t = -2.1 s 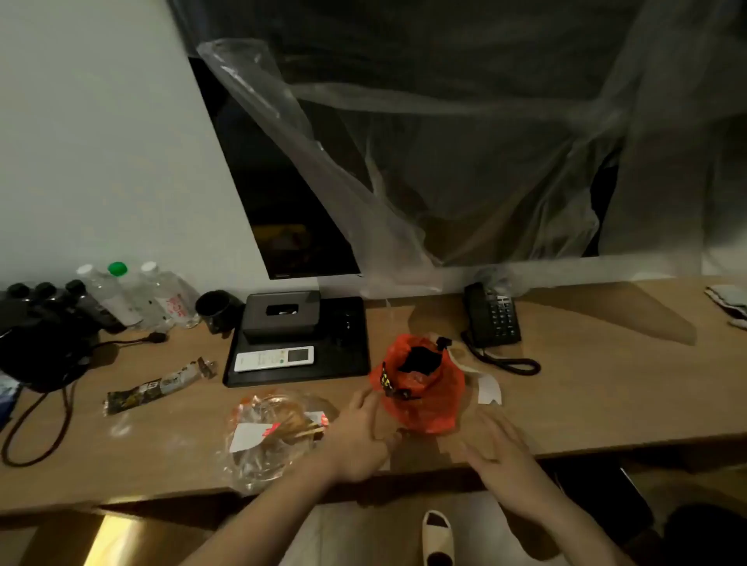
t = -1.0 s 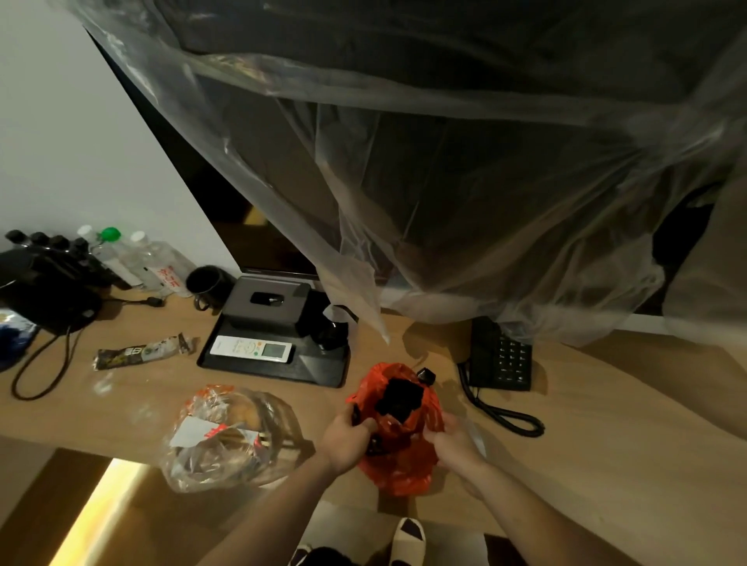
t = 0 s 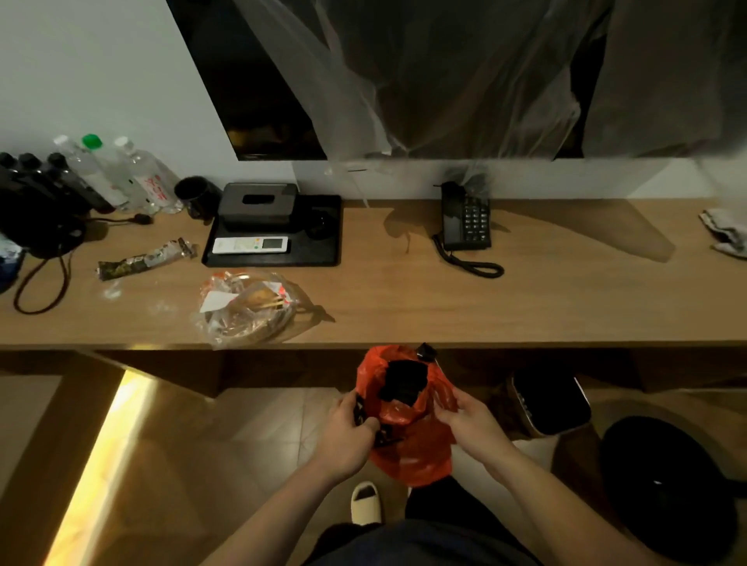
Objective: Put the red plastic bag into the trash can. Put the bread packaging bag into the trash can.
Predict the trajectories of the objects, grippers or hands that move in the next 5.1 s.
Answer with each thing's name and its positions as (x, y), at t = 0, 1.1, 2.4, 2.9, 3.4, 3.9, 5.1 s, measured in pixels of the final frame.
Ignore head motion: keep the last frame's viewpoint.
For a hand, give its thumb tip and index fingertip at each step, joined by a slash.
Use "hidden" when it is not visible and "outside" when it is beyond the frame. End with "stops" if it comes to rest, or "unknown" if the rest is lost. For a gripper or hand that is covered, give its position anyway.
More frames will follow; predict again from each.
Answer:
red plastic bag: (405, 411) (584, 472) (571, 424) (544, 411) (530, 410) stops
left hand: (377, 420)/(379, 398) (617, 498)/(606, 487) (598, 424)/(584, 407) (570, 412)/(551, 397) (557, 420)/(537, 403) (592, 434)/(568, 403) outside
right hand: (431, 401)/(424, 385) (662, 481)/(648, 448) (621, 409)/(606, 393) (588, 403)/(581, 386) (578, 407)/(569, 391) (623, 416)/(603, 391) (608, 554)/(559, 474)

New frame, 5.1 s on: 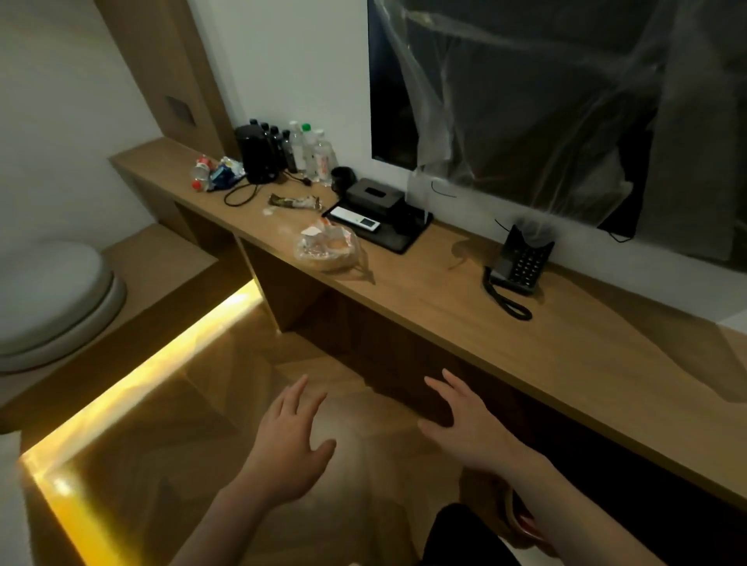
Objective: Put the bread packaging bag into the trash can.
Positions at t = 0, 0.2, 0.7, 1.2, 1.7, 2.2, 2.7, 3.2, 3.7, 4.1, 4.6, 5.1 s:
clear bread packaging bag: (327, 246) (327, 246) (327, 246) (327, 246) (326, 238) (325, 245) (321, 227) (331, 235) (322, 275) (307, 325) (378, 390) (464, 483)
left hand: (341, 430)/(326, 380) (309, 386)/(297, 340) (274, 294)/(266, 265) (286, 238)/(282, 219) (296, 213)/(295, 209) (300, 221)/(304, 223) (294, 206)/(303, 200) (301, 220)/(309, 208) (292, 260)/(299, 246) (274, 308)/(287, 295) (346, 365)/(357, 350) (426, 467)/(442, 450)
right hand: (415, 419)/(423, 372) (385, 386)/(394, 342) (330, 292)/(341, 266) (339, 242)/(353, 227) (328, 218)/(351, 219) (324, 230)/(329, 228) (317, 210)/(329, 214) (332, 223)/(345, 220) (323, 269)/(341, 265) (306, 325)/(323, 317) (387, 403)/(403, 393) (494, 499)/(506, 484)

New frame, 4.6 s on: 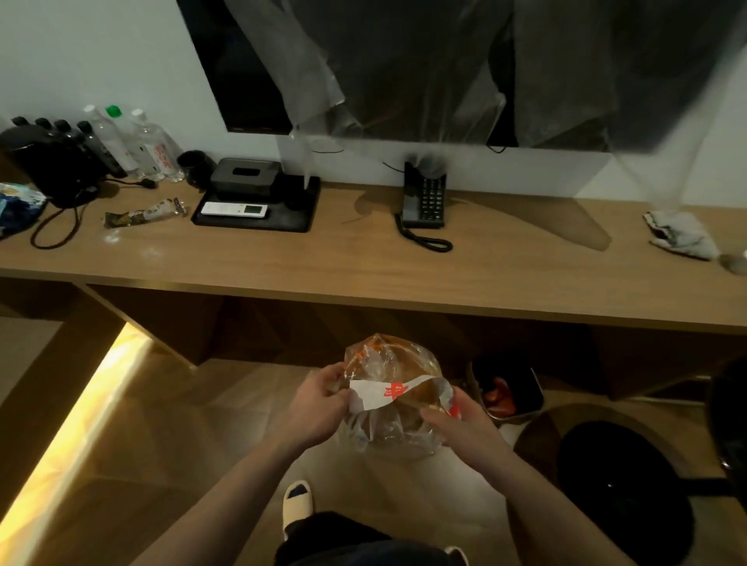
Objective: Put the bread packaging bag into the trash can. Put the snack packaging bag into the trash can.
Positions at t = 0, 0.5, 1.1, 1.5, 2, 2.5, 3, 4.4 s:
clear bread packaging bag: (394, 392) (509, 431) (550, 383) (572, 373) (560, 372) (530, 379) (518, 382) (669, 353)
left hand: (355, 387)/(353, 364) (478, 439)/(483, 415) (524, 377)/(514, 359) (555, 370)/(533, 355) (552, 367)/(534, 364) (523, 387)/(516, 376) (514, 390)/(506, 380) (565, 356)/(526, 320)
right hand: (419, 403)/(425, 383) (548, 433)/(542, 412) (584, 384)/(580, 375) (604, 372)/(601, 365) (575, 368)/(573, 366) (543, 380)/(542, 375) (529, 388)/(534, 376) (595, 334)/(555, 295)

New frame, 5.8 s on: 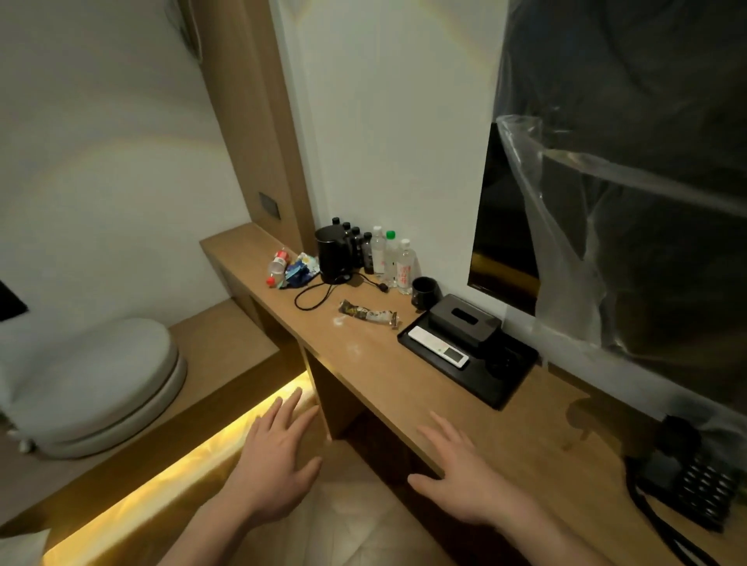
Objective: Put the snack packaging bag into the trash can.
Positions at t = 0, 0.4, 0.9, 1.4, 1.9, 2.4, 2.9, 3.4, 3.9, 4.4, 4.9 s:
long dark snack wrapper: (369, 314) (369, 314) (369, 314) (369, 314) (369, 314) (351, 294) (333, 287) (325, 293) (316, 288) (325, 336) (346, 437)
blue snack bag: (301, 271) (301, 271) (301, 271) (301, 271) (301, 271) (301, 271) (300, 267) (298, 266) (291, 264) (312, 293) (346, 354)
left hand: (327, 445)/(319, 394) (277, 355)/(269, 323) (242, 305)/(246, 283) (265, 289)/(273, 275) (273, 273)/(280, 262) (284, 269)/(290, 261) (285, 273)/(299, 259) (277, 273)/(287, 261) (252, 273)/(269, 253) (252, 314)/(278, 289) (258, 389)/(299, 358)
right hand: (408, 472)/(413, 416) (344, 362)/(349, 327) (306, 319)/(320, 295) (339, 311)/(355, 296) (363, 307)/(370, 296) (351, 291)/(349, 286) (322, 281)/(326, 281) (307, 288)/(315, 288) (299, 285)/(301, 282) (295, 338)/(301, 333) (311, 443)/(318, 435)

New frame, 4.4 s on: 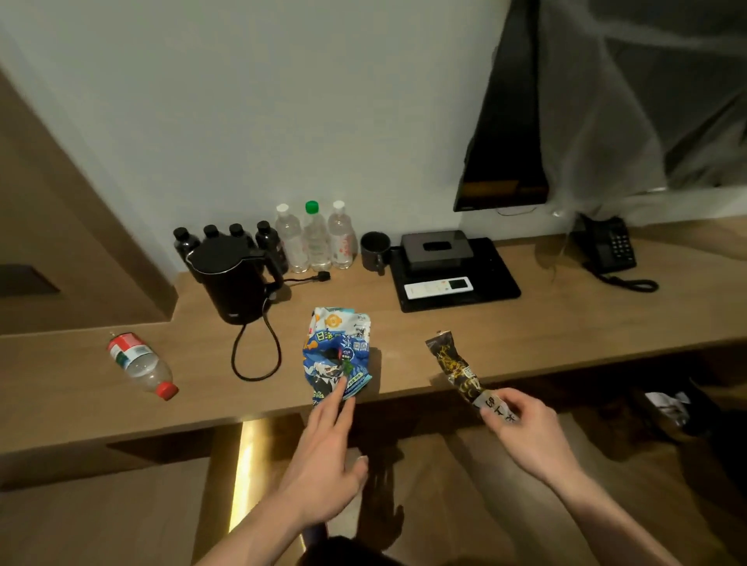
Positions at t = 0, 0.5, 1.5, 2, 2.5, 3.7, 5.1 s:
long dark snack wrapper: (468, 378) (659, 434) outside outside outside (713, 404) hidden
blue snack bag: (337, 352) (498, 374) (706, 364) outside outside (670, 421) (680, 416)
left hand: (369, 452)/(352, 385) (562, 506)/(539, 423) outside outside outside outside/(721, 424) outside
right hand: (482, 412)/(479, 400) (689, 471)/(686, 457) outside outside outside (740, 411)/(732, 411) outside

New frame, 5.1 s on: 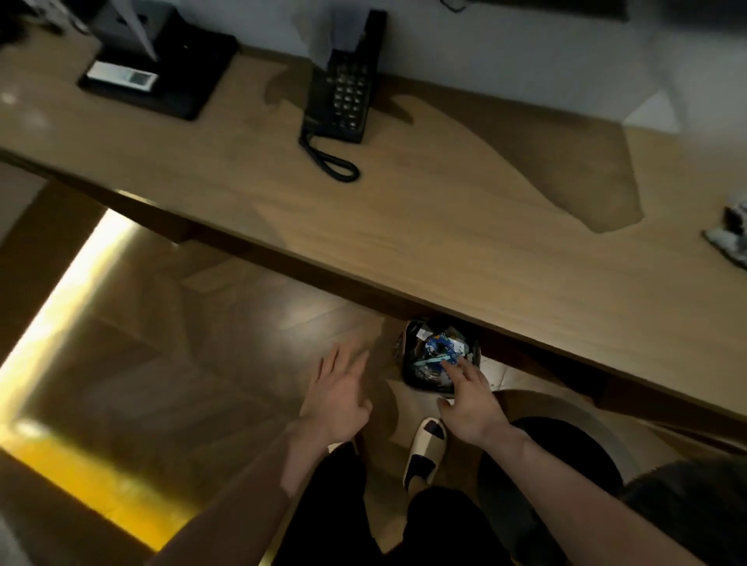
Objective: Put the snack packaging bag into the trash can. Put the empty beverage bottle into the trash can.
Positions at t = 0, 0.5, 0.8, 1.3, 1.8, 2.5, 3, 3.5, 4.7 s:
left hand: (370, 398)/(368, 343) (224, 411)/(206, 343) (19, 404)/outside outside outside outside outside outside outside
right hand: (438, 401)/(446, 358) (296, 380)/(314, 321) (99, 355)/(122, 285) outside outside outside outside outside outside

